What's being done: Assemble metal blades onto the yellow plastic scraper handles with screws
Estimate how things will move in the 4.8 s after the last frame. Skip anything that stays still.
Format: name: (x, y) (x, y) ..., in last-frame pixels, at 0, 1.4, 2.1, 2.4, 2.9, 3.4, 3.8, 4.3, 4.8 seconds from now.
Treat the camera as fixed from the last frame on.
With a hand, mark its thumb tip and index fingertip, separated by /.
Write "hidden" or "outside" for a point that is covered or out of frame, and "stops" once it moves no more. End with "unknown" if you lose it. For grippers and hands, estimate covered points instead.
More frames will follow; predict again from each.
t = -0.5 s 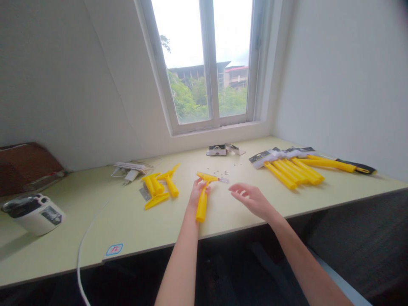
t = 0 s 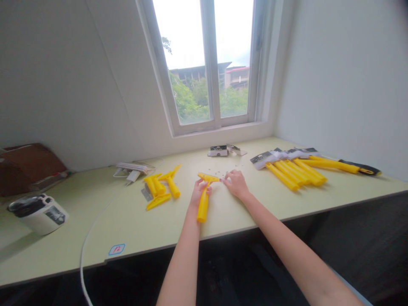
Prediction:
small screwdriver: (222, 180) (223, 171) stops
right hand: (223, 179)/(225, 180) (233, 171)/(227, 171) (233, 171)/(228, 171) (232, 170)/(227, 170) (231, 171)/(226, 171) stops

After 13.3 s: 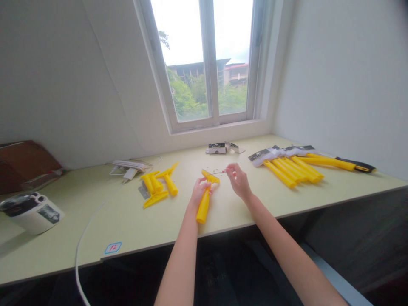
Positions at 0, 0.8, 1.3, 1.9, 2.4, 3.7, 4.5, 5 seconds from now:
small screwdriver: (222, 172) (222, 172) (222, 173) (240, 160) (225, 153) (212, 168) (212, 168) (224, 161)
right hand: (228, 170)/(228, 170) (226, 170)/(229, 171) (227, 171)/(226, 173) (241, 159)/(239, 163) (221, 161)/(221, 163) (215, 176)/(217, 178) (214, 175)/(214, 177) (225, 161)/(224, 163)

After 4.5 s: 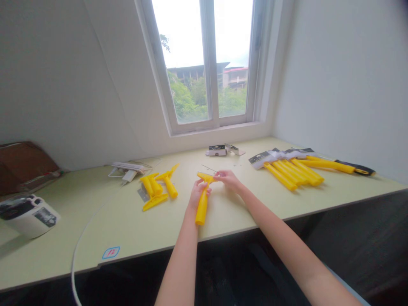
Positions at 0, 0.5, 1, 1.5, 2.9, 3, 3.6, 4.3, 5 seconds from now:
small screwdriver: (212, 170) (224, 163) (224, 170) stops
right hand: (214, 177)/(215, 179) (225, 164)/(225, 165) (230, 164)/(229, 166) (227, 166)/(226, 167) (228, 165)/(225, 167) stops

